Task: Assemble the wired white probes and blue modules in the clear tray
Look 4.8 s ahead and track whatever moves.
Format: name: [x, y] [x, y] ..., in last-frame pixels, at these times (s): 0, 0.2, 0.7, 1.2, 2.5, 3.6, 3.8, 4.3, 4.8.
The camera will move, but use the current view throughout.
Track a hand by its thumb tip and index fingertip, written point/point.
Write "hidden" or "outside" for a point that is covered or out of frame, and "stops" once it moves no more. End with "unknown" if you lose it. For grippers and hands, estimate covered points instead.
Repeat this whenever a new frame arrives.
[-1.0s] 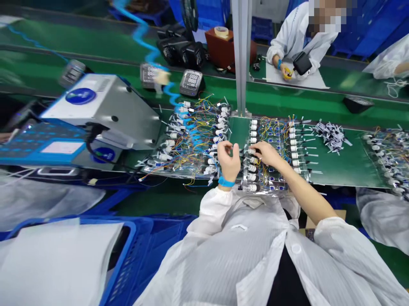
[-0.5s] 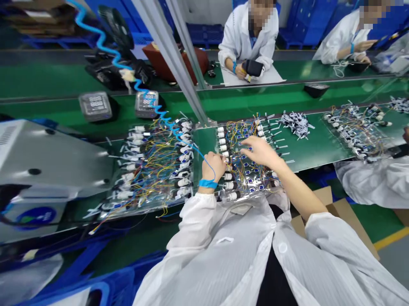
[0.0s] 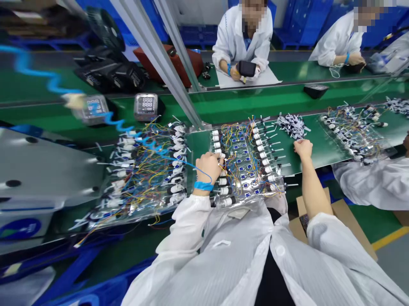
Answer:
wired white probe: [221, 160] [221, 158] [223, 154] [224, 152] [223, 154] [223, 152] [221, 151] [219, 157] [219, 157]
black connector with white tubes: hidden [295, 148] [244, 120] [222, 140] [225, 150] [225, 149] [213, 145] hidden hidden
left hand: [222, 159]/[220, 158] [224, 156]/[224, 152] [226, 156]/[226, 150] stops
right hand: [292, 143]/[294, 145] [292, 144]/[294, 147] [233, 129]/[239, 128] [219, 147]/[223, 145] [227, 151]/[226, 152] [227, 152]/[223, 149] [225, 153]/[223, 149] [230, 151]/[229, 149] [298, 139]/[300, 143]

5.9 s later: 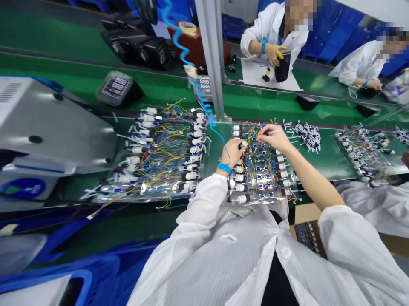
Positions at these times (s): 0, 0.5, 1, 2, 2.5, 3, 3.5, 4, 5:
black connector with white tubes: [265, 133] [247, 140] [247, 141] [245, 139] hidden hidden hidden hidden hidden
left hand: [245, 147]/[245, 142] [246, 146]/[245, 142] [245, 146]/[244, 143] [245, 144]/[244, 142] [224, 129]/[223, 128] [239, 142]/[233, 144] [244, 139]/[243, 133] stops
right hand: [258, 137]/[262, 135] [245, 141]/[248, 141] [245, 143]/[245, 143] [245, 143]/[242, 141] [240, 146]/[239, 144] unknown

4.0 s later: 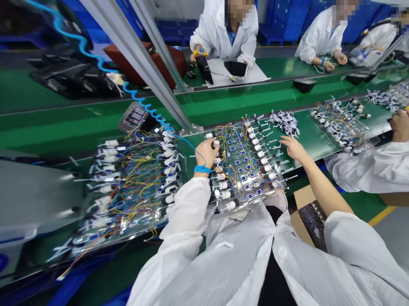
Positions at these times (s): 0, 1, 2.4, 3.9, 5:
black connector with white tubes: hidden [219, 131] [220, 140] [218, 139] [216, 139]
right hand: [286, 147]/[280, 145] [210, 134]/[218, 136] [219, 146]/[227, 148] [215, 141]/[218, 141] [212, 145]/[208, 136]

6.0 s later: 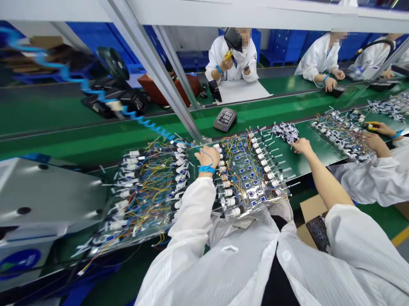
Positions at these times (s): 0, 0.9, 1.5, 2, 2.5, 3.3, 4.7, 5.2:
black connector with white tubes: [293, 144] [224, 126] [218, 140] [222, 133] [221, 140] [222, 142] [222, 143] hidden
right hand: [292, 143]/[293, 144] [221, 130]/[227, 132] [215, 141]/[223, 139] [217, 137]/[222, 134] [218, 139]/[223, 135] [219, 144]/[222, 143] [225, 145]/[220, 147] [219, 150]/[217, 148]

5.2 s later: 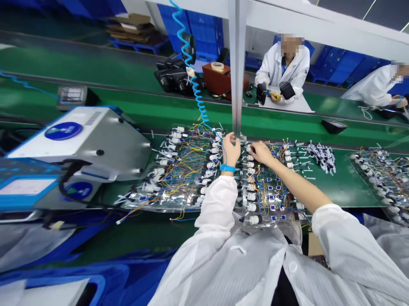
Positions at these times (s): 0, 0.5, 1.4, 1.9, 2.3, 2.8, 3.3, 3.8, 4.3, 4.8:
black connector with white tubes: hidden hidden [310, 164] [304, 137] [264, 136] [258, 138] [261, 139] [261, 135] [260, 139] [259, 139]
left hand: [237, 140]/[235, 134] [255, 147]/[250, 149] [252, 147]/[250, 147] [258, 146]/[259, 143] stops
right hand: [251, 152]/[251, 150] [285, 147]/[282, 146] [310, 165]/[307, 165] [294, 137]/[297, 137] [257, 139]/[263, 136] [256, 136]/[262, 142] [257, 140]/[263, 145] [258, 137]/[261, 137] [256, 141]/[259, 140] [257, 142]/[259, 143]

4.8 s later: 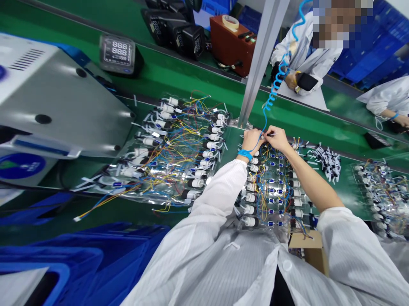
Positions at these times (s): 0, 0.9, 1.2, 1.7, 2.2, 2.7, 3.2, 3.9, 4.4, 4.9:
clear tray of wired probes: [273, 180] [273, 180] [273, 180] [273, 180] [277, 186] [285, 184] [291, 186] stops
wired white probe: hidden hidden hidden [304, 219] [304, 219] [304, 219] [304, 219] [298, 224] [351, 293] [356, 293]
left hand: [264, 139]/[264, 137] [264, 139]/[263, 138] [259, 130]/[258, 117] [240, 185]/[235, 167] [253, 176]/[248, 169] [261, 174]/[253, 161] [253, 163]/[248, 143] [291, 228]/[299, 222] [289, 229]/[292, 215] [300, 238]/[308, 231]
right hand: [265, 136]/[267, 138] [265, 137]/[264, 136] [266, 136]/[260, 130] [300, 162]/[301, 156] [321, 194]/[312, 186] [308, 203]/[315, 188] [323, 203]/[326, 191] [312, 234]/[311, 235] outside outside/[389, 304]

